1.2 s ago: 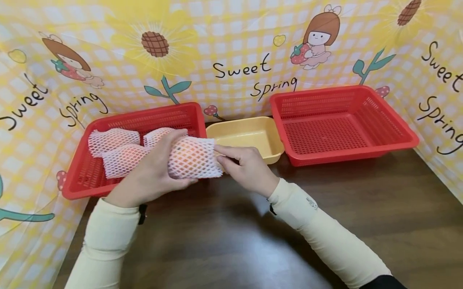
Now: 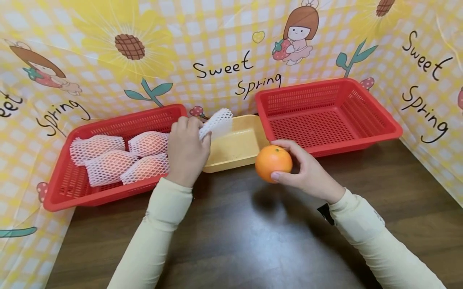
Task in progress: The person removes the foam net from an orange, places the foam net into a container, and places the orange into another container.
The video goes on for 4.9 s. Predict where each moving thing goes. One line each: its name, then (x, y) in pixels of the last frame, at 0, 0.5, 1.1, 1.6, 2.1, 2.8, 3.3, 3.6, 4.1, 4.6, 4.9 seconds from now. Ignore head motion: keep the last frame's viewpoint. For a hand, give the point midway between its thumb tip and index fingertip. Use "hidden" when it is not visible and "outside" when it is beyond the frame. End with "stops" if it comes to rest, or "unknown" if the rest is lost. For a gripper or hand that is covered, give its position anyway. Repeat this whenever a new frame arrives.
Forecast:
orange: (273, 164) (289, 158) (292, 143) (286, 94) (272, 103) (272, 113) (273, 114) stops
white foam net: (216, 124) (199, 135) (208, 140) (208, 145) stops
left hand: (200, 131) (212, 129) (222, 149) (266, 126) (275, 132) (275, 133) unknown
right hand: (262, 160) (278, 154) (283, 139) (276, 92) (265, 105) (267, 110) (268, 108) (270, 96) (281, 104) unknown

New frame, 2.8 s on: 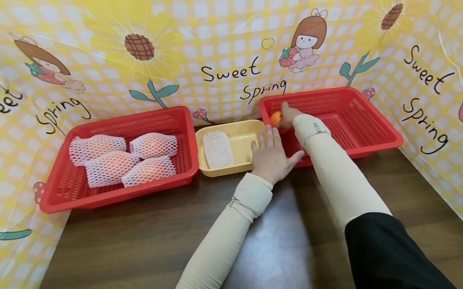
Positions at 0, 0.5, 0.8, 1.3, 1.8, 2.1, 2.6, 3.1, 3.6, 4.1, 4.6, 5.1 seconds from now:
orange: (150, 171) (150, 171) (150, 171) (150, 171) (150, 171) (150, 171) (150, 171) (150, 171) (150, 171) (151, 170) (151, 167) (127, 155)
white foam net: (148, 172) (148, 172) (148, 172) (148, 172) (148, 172) (148, 172) (148, 172) (148, 172) (148, 172) (155, 170) (156, 167) (135, 155)
right hand: (271, 116) (272, 114) (275, 102) (288, 110) unknown

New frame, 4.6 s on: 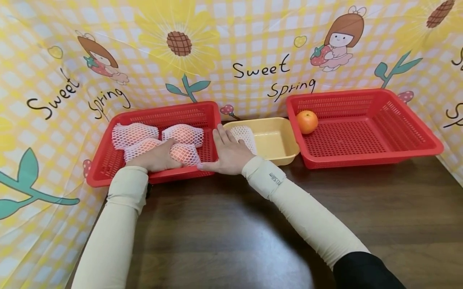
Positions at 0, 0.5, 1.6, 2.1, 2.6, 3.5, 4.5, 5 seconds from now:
orange: (180, 154) (163, 140) (250, 181) (262, 194) (273, 185) (303, 188) (313, 165) (334, 113)
white foam net: (185, 155) (170, 141) (256, 183) (265, 197) (271, 185) (276, 117) (279, 144) (273, 144)
left hand: (175, 152) (164, 141) (246, 181) (257, 187) (254, 180) (259, 130) (274, 156) (293, 128)
right hand: (199, 146) (199, 146) (263, 188) (260, 195) (263, 183) (292, 184) (301, 161) (322, 111)

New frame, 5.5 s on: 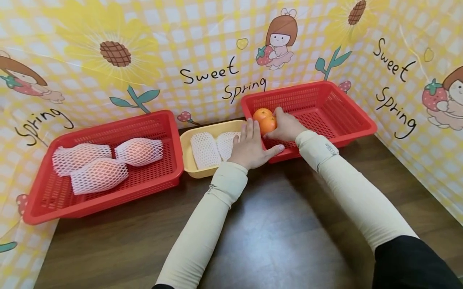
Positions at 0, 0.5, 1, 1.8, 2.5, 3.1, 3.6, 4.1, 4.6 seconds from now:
orange: (268, 124) (267, 131) (268, 132) (271, 136) stops
white foam net: (99, 176) (99, 176) (99, 176) (99, 176) (99, 176) (99, 176) (99, 180) (107, 182) (103, 183)
right hand: (261, 125) (261, 131) (261, 129) (261, 127) (223, 145) (163, 152) (157, 158) stops

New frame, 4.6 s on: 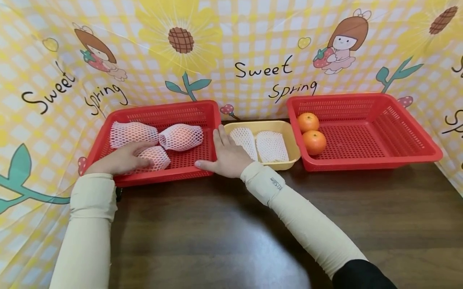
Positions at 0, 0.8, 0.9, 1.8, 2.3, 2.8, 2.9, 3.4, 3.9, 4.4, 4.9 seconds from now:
orange: (150, 157) (150, 156) (149, 154) (158, 150) (244, 190) (268, 204) (267, 204) (280, 194) (302, 202) (299, 204) (301, 197)
white foam net: (154, 159) (155, 158) (155, 156) (165, 151) (251, 192) (270, 205) (267, 206) (273, 196) (257, 111) (277, 142) (276, 142)
left hand: (151, 152) (150, 155) (147, 153) (161, 152) (237, 188) (260, 195) (258, 195) (254, 192) (239, 122) (277, 155) (276, 155)
right hand: (199, 145) (199, 145) (199, 145) (217, 150) (248, 187) (261, 202) (257, 202) (272, 192) (289, 197) (285, 199) (288, 193)

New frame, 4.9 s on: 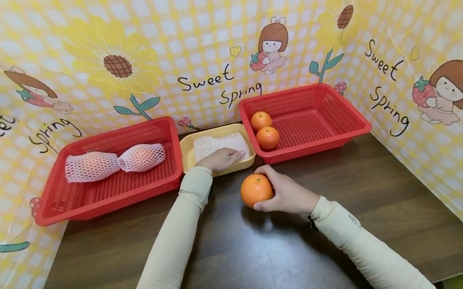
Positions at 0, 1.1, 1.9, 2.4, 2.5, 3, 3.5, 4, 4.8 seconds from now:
orange: (257, 190) (281, 101) (279, 116) stops
left hand: (237, 156) (258, 137) (259, 139) (259, 138) (259, 138) (258, 138) (258, 143) (225, 162) (157, 175)
right hand: (246, 190) (274, 100) (272, 113) (273, 112) (273, 113) (272, 99) (276, 135) (259, 156) (179, 160)

